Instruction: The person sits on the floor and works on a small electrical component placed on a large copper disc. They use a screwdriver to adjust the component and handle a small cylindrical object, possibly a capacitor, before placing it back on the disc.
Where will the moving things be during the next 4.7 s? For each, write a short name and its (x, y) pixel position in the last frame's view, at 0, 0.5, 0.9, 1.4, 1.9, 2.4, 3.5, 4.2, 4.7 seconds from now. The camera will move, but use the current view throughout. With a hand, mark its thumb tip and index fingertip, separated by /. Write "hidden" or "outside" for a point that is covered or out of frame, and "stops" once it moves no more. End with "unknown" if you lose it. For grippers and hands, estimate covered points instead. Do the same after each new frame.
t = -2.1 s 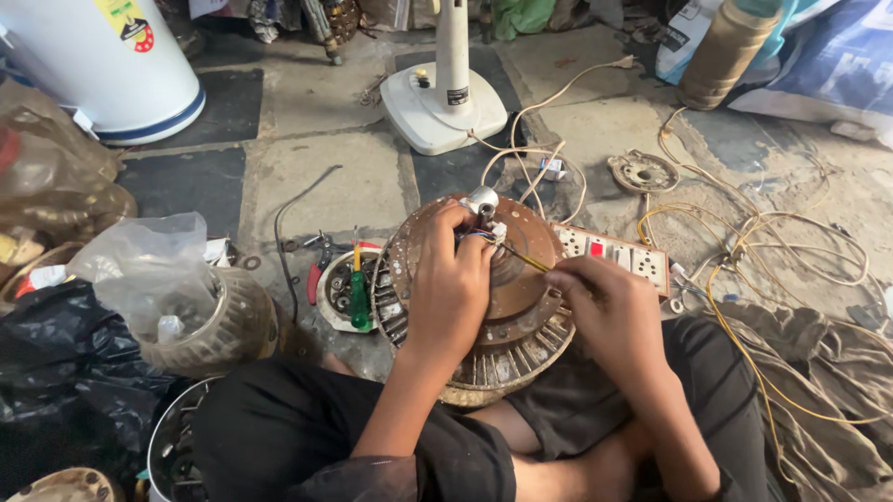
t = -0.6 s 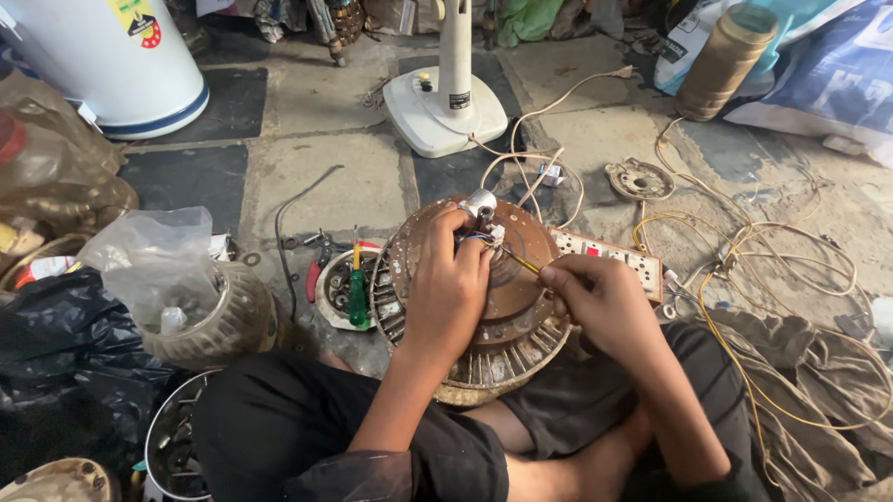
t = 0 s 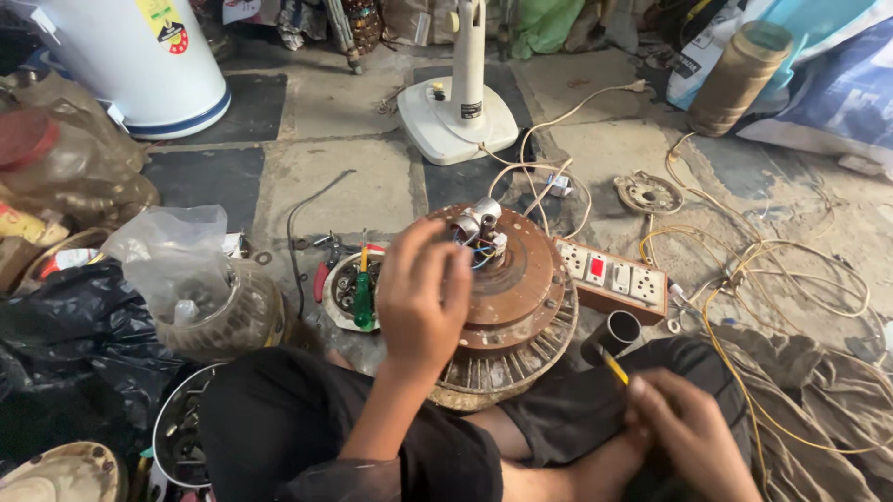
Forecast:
yellow screwdriver: (618, 371) (533, 465) (542, 469) stops
silver capacitor with wires: (481, 215) (481, 215) (481, 215) (484, 219) (523, 260) (520, 247) (500, 252) (507, 252) (507, 249)
left hand: (463, 253)/(448, 246) (430, 234)/(436, 231) (448, 195)/(455, 189) (482, 222)/(499, 205) (478, 252)/(457, 233) (470, 251)/(461, 227) (466, 248)/(454, 238) (483, 236)/(496, 202) (483, 222)/(486, 226)
right hand: (633, 391)/(624, 393) (548, 479)/(537, 454) (644, 418)/(645, 402) (637, 417)/(637, 406) (641, 414)/(640, 401) (546, 248)/(548, 228) (510, 291)/(522, 238) (596, 342)/(632, 306) (597, 334)/(624, 301)

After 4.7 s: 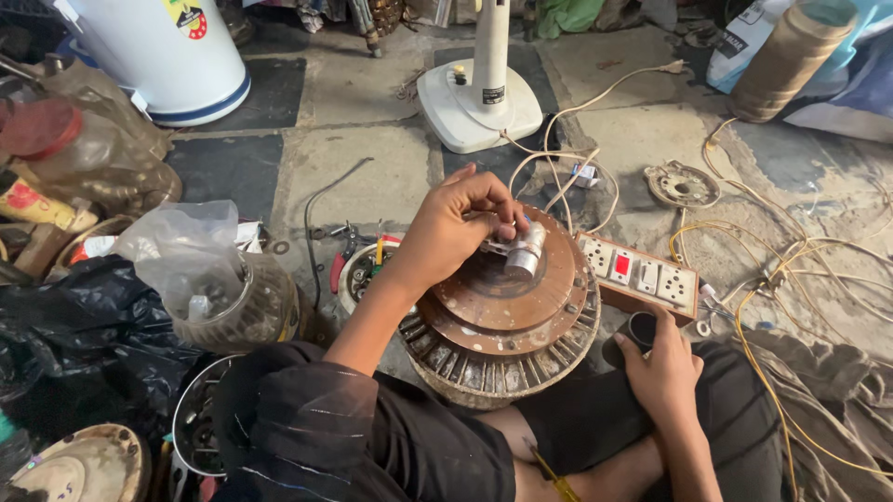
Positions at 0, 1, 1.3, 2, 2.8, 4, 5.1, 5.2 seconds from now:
dark metal pipe: (631, 339) (409, 198) (528, 153) (589, 300) (632, 403) (609, 272) (682, 350) (670, 346)
silver capacitor with wires: (525, 251) (494, 257) (494, 257) (525, 251) stops
left hand: (502, 219)/(504, 224) (233, 165)/(263, 164) (369, 163)/(380, 154) (495, 228)/(532, 220) (515, 230)/(526, 203) (455, 194)/(464, 196) (369, 166)/(411, 197) (374, 165)/(413, 193)
right hand: (621, 340)/(653, 306) (386, 198)/(382, 151) (580, 187)/(580, 137) (697, 483)/(699, 456) (597, 394)/(617, 361) (571, 214)/(595, 208) (688, 273)/(695, 272) (692, 267)/(693, 263)

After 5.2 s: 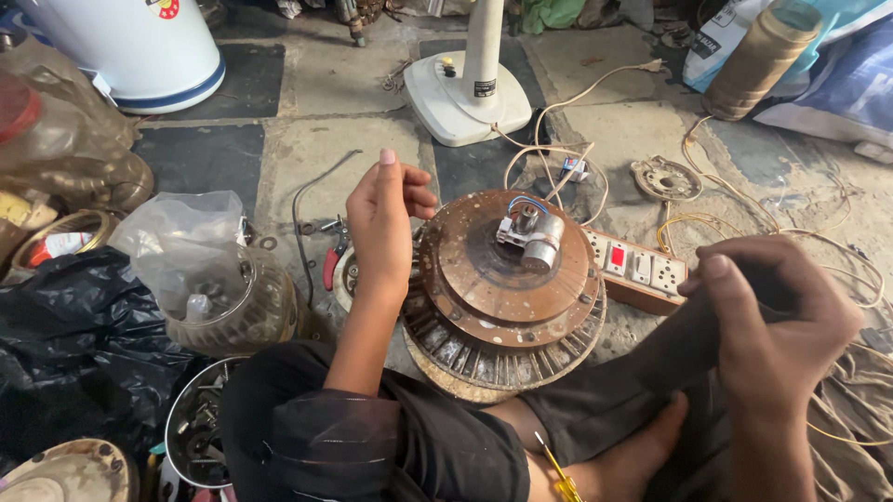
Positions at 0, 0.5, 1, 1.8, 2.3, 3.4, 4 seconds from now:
dark metal pipe: (700, 332) (496, 82) (581, 103) (604, 232) (665, 286) (457, 74) (660, 246)
silver capacitor with wires: (543, 243) (543, 243) (543, 243) (517, 206) (533, 233) stops
left hand: (384, 154)/(421, 184) (313, 171)/(341, 171) (380, 178)/(393, 183) (447, 212)/(469, 218) (417, 199)/(438, 185) (344, 197)/(345, 182) (356, 187)/(359, 175)
right hand: (714, 256)/(712, 252) (475, 19)/outside (580, 41)/outside (557, 220)/(609, 192) (621, 237)/(668, 216) (424, 27)/(442, 0) (591, 185)/(592, 114)

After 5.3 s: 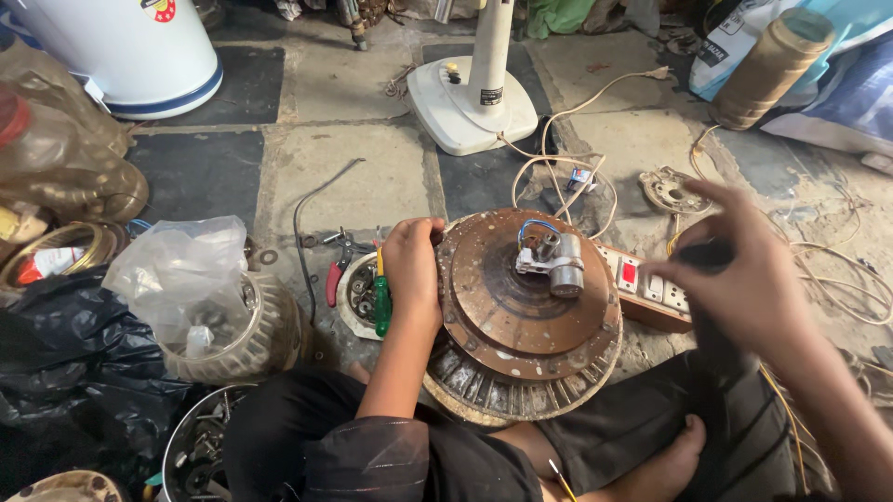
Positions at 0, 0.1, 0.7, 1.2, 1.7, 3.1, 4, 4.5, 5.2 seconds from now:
dark metal pipe: (716, 307) (682, 300) (597, 174) (632, 304) (625, 204) (671, 472) (633, 467) (607, 500) (607, 500)
silver capacitor with wires: (567, 265) (567, 265) (567, 265) (567, 265) (567, 265) (563, 334) (594, 308) (593, 285) (611, 266)
left hand: (426, 225)/(437, 226) (428, 224)/(439, 225) (420, 229)/(431, 231) (422, 229)/(430, 230) (417, 227)/(427, 226) (527, 203)/(517, 244) (531, 237)/(562, 213) (538, 240)/(558, 213) (544, 242)/(559, 213)
right hand: (648, 274)/(689, 186) (629, 306)/(664, 217) (716, 37)/(748, 21) (578, 311)/(653, 225) (575, 198)/(643, 160) (633, 442)/(659, 425) (597, 447)/(629, 411) (577, 312)/(604, 275) (605, 281)/(631, 260)

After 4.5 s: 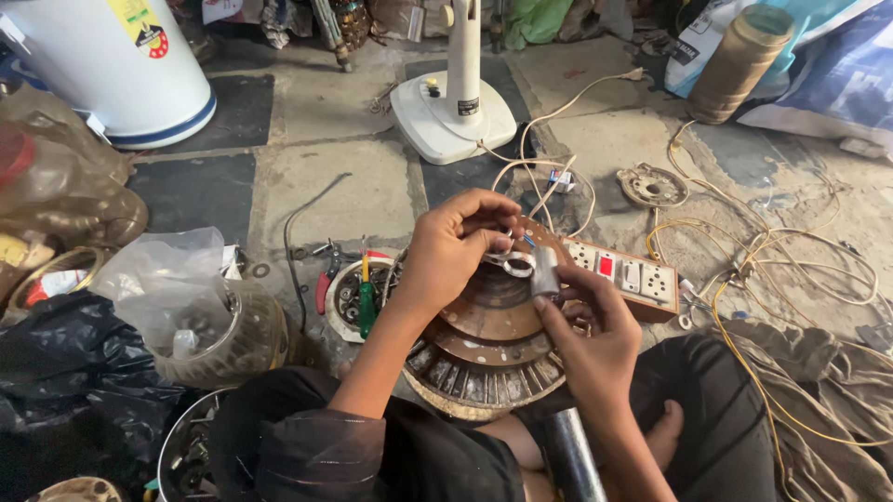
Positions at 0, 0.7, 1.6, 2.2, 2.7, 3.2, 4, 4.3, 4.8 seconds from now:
dark metal pipe: (571, 457) (571, 457) (571, 457) (571, 457) (571, 457) (571, 457) (571, 457) (574, 474) (611, 454)
silver capacitor with wires: (546, 273) (563, 254) (570, 284) (570, 295) (527, 289) (528, 282) (521, 263) stops
left hand: (497, 237)/(513, 211) (503, 238)/(514, 211) (505, 237)/(514, 210) (509, 240)/(515, 208) (509, 241)/(516, 212) (508, 239)/(505, 211) (480, 243)/(507, 225) (484, 234)/(478, 226) (500, 238)/(486, 198)
right hand: (538, 301)/(560, 266) (560, 270)/(582, 250) (595, 288)/(596, 273) (573, 319)/(589, 293) (514, 320)/(538, 292) (543, 310)/(543, 288) (621, 353)/(617, 337) (597, 439)/(606, 416) (597, 480)/(599, 419)

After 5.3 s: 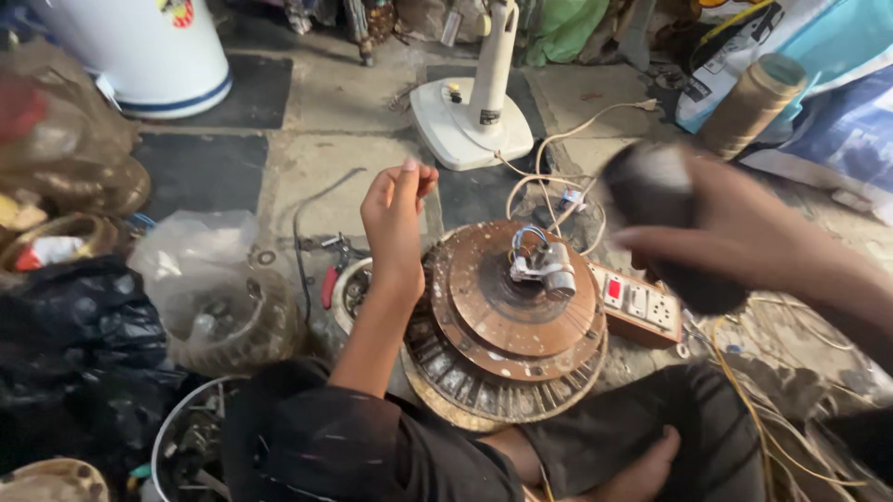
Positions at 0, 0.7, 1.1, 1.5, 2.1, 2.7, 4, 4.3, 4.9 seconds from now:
dark metal pipe: (675, 230) (690, 217) (699, 288) (640, 291) (736, 115) (525, 112) (638, 263) (679, 299) (715, 376)
silver capacitor with wires: (557, 272) (567, 267) (577, 264) (572, 265) (564, 253) (564, 253) (541, 243) (522, 268) (522, 268)
left hand: (409, 166)/(424, 179) (548, 258)/(565, 201) (541, 246)/(563, 242) (535, 242)/(557, 238) (452, 162)/(455, 149) (374, 159)/(380, 164) (568, 290)/(525, 283) (478, 258)/(466, 268) (448, 246)/(456, 250)
right hand: (613, 236)/(627, 198) (656, 247)/(683, 192) (659, 280)/(665, 259) (636, 247)/(606, 269) (768, 85)/(740, 89) (513, 102)/(531, 61) (575, 249)/(640, 225) (620, 272)/(681, 252) (663, 338)/(711, 331)

